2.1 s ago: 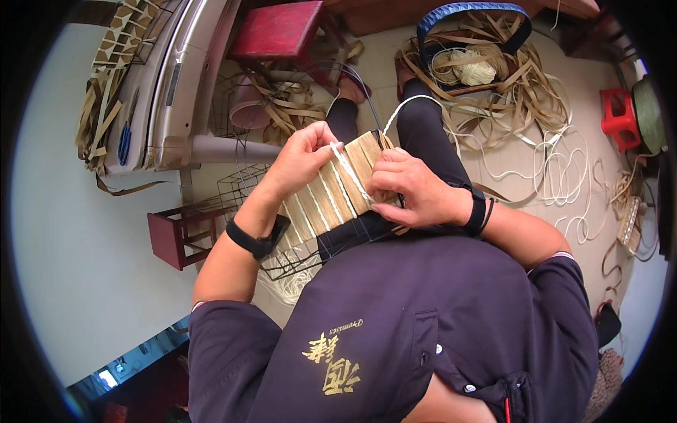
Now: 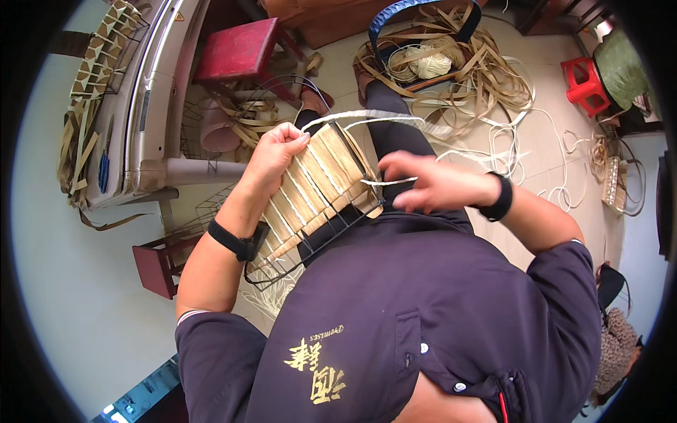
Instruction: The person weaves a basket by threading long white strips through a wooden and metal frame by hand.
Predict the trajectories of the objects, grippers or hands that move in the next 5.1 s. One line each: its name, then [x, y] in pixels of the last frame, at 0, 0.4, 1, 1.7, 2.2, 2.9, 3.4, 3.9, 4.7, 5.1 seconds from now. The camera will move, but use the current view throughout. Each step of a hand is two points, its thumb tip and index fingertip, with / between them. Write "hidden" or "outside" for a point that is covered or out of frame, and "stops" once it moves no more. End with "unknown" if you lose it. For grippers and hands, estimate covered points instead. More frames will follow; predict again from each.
long white twisted cord: [397, 182] [478, 153] [461, 133] [433, 145] [429, 179] [453, 208] [464, 166] [403, 185] [407, 189] [374, 112]
left hand: [306, 137]/[301, 141] [312, 136]/[307, 140] [305, 139]/[300, 145] [298, 140]/[292, 146] [303, 139]/[297, 144] [303, 146]/[296, 149] [299, 146]/[291, 151] [301, 139]/[293, 144] [304, 139]/[298, 144] [305, 135]/[300, 141]
right hand: [410, 193]/[393, 175] [625, 109]/[625, 106] [570, 103]/[564, 101] [484, 135]/[479, 140] [471, 147]/[456, 119] [542, 146]/[543, 128] [539, 147]/[536, 148] [441, 172]/[427, 142] [442, 170]/[428, 145] [540, 119]/[537, 112]

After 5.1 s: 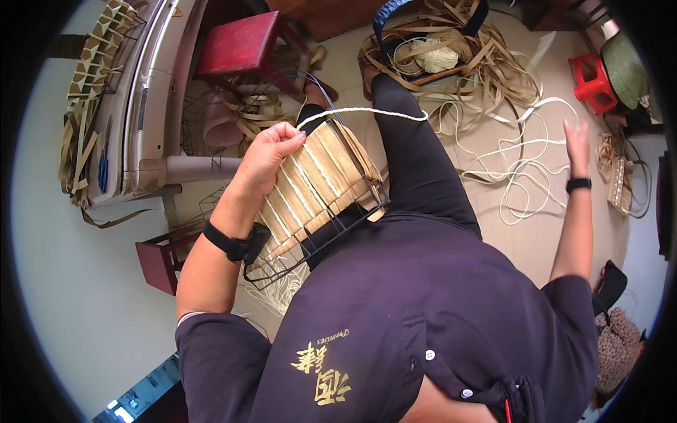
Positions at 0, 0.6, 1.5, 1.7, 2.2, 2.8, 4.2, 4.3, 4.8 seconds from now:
woven basket with black wire frame: [315, 196] [304, 199] [304, 197] [306, 199] [311, 184] [288, 200] [301, 210] stops
long white twisted cord: [370, 110] [364, 104] [379, 95] [390, 102] [384, 219] [375, 224] [329, 186] stops
left hand: [300, 137]/[295, 143] [303, 132]/[309, 139] [285, 119]/[280, 136] [279, 124]/[282, 134] [348, 198]/[355, 185] [364, 206]/[365, 204] [310, 161]/[314, 156] [306, 160]/[310, 158] [312, 158]/[312, 157]
right hand: [541, 111]/[538, 104] [331, 201]/[326, 175] [350, 225]/[348, 235] [384, 215]/[386, 232] [395, 234]/[386, 243] [326, 140]/[329, 134] [316, 157]/[320, 165] [316, 154]/[320, 162] [370, 199]/[349, 196]

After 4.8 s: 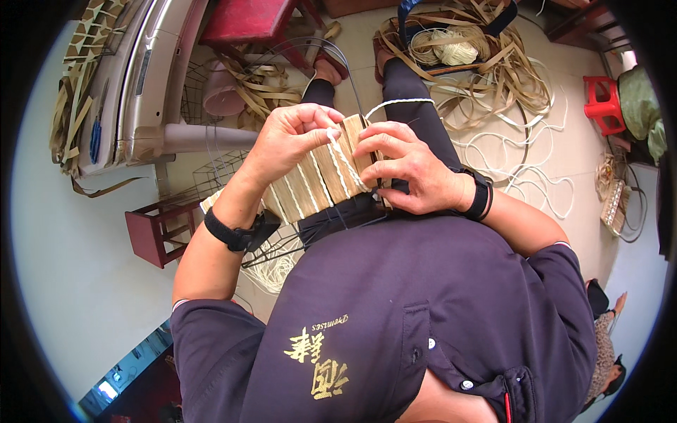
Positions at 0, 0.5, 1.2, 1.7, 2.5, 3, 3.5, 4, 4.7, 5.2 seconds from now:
woven basket with black wire frame: [315, 182] [316, 186] [318, 186] [322, 183] [325, 180] [323, 180] [326, 179] [326, 179] [327, 185] [328, 185]
long white twisted cord: [347, 164] [357, 159] [397, 126] [480, 140] [478, 167] [440, 180] [396, 198] [467, 170] [482, 183] [481, 146]
left hand: [336, 134]/[336, 133] [345, 130]/[346, 128] [343, 123]/[344, 120] [335, 120]/[335, 120] [328, 121]/[329, 123] [324, 123]/[325, 127] [329, 117]/[329, 122] [329, 119]/[330, 125] [323, 124]/[323, 128] [322, 125]/[320, 129]
right hand: [389, 186]/[370, 180] [383, 188]/[375, 179] [448, 156]/[452, 161] [608, 74]/[610, 55] [619, 117]/[623, 106] [475, 163]/[467, 169] [408, 208]/[409, 205] [579, 97]/[576, 79] [631, 147]/[643, 148] [576, 129]/[570, 122]

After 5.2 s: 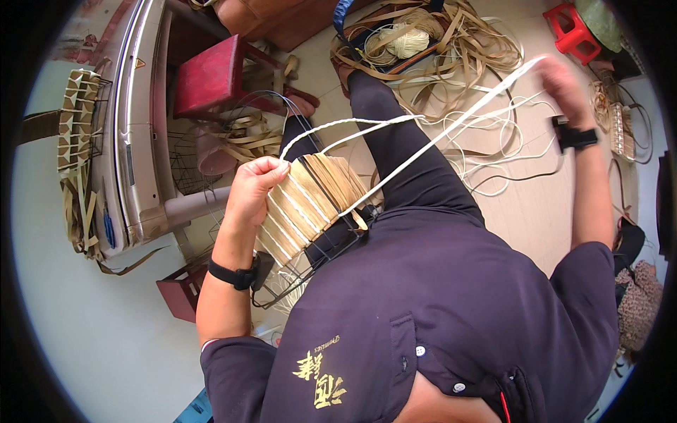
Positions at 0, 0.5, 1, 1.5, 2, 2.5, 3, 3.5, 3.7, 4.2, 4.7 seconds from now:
woven basket with black wire frame: [308, 217] [311, 210] [307, 216] [305, 214] [307, 217] [309, 216] [304, 209] [302, 211] [307, 211] [274, 133] [342, 149]
long white twisted cord: [444, 133] [364, 216] [464, 181] [380, 194] [456, 212] [437, 168] [321, 125] [348, 106] [359, 107] [355, 43] [344, 78]
left hand: [287, 166]/[287, 169] [287, 159]/[288, 163] [290, 162]/[292, 165] [286, 162]/[288, 166] [290, 160]/[291, 164] [290, 159]/[292, 163] [289, 163]/[290, 165] [292, 166]/[294, 165] [293, 168]/[295, 170] [169, 111]/[186, 106] [265, 137]/[276, 135]
right hand: [551, 73]/[542, 68] [395, 197]/[374, 168] [628, 107]/[634, 105] [408, 178]/[408, 184] [540, 91]/[531, 78] [581, 88]/[576, 78] [356, 114]/[333, 98] [296, 147]/[299, 140] [304, 150]/[302, 140] [383, 186]/[348, 170] [321, 171]/[298, 151]

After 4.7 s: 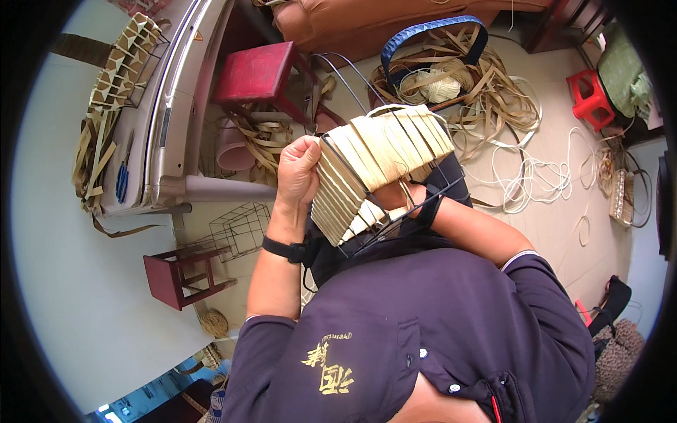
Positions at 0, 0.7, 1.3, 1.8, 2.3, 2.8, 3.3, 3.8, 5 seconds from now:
woven basket with black wire frame: [376, 169] [370, 169] [384, 166] [390, 166] [390, 174] [373, 188] [377, 187] [368, 194] [363, 192]
long white twisted cord: [391, 107] [386, 105] [404, 105] [387, 213] [389, 218] [357, 180] [355, 190] [343, 202] [349, 182]
left hand: [312, 141]/[321, 142] [304, 144]/[305, 132] [374, 211]/[376, 204] [378, 214]/[364, 205] [378, 222]/[371, 225] [337, 157]/[332, 158] [332, 178]/[332, 180] [318, 187]/[317, 192] [338, 155]/[334, 142]
right hand: [350, 186]/[334, 163] [384, 225]/[365, 214] [388, 221]/[373, 212] [397, 225]/[376, 211] [435, 176]/[421, 169] [351, 144]/[332, 138] [363, 149]/[342, 143] [353, 168]/[340, 157] [357, 145]/[360, 139]

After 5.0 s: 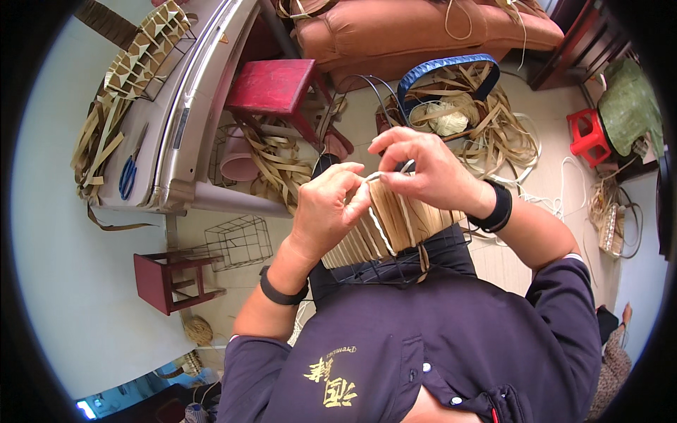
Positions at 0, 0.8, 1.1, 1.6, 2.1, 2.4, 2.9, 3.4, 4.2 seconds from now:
woven basket with black wire frame: [386, 222] [381, 185] [383, 170] [380, 174] [393, 178] [388, 179] [393, 178] [385, 178] [385, 180]
long white twisted cord: [373, 211] [481, 152] [517, 183] [425, 190] [509, 212] [431, 203] [503, 210] [409, 197] [431, 205]
left hand: [365, 185]/[362, 171] [348, 129]/[347, 144] [360, 113]/[358, 127] [352, 126]/[356, 141] [365, 134]/[368, 149] [353, 133]/[359, 147] [353, 141]/[357, 154] [352, 133]/[359, 146] [352, 135]/[359, 148]
right hand: [386, 177]/[388, 172] [584, 214]/[586, 213] unknown

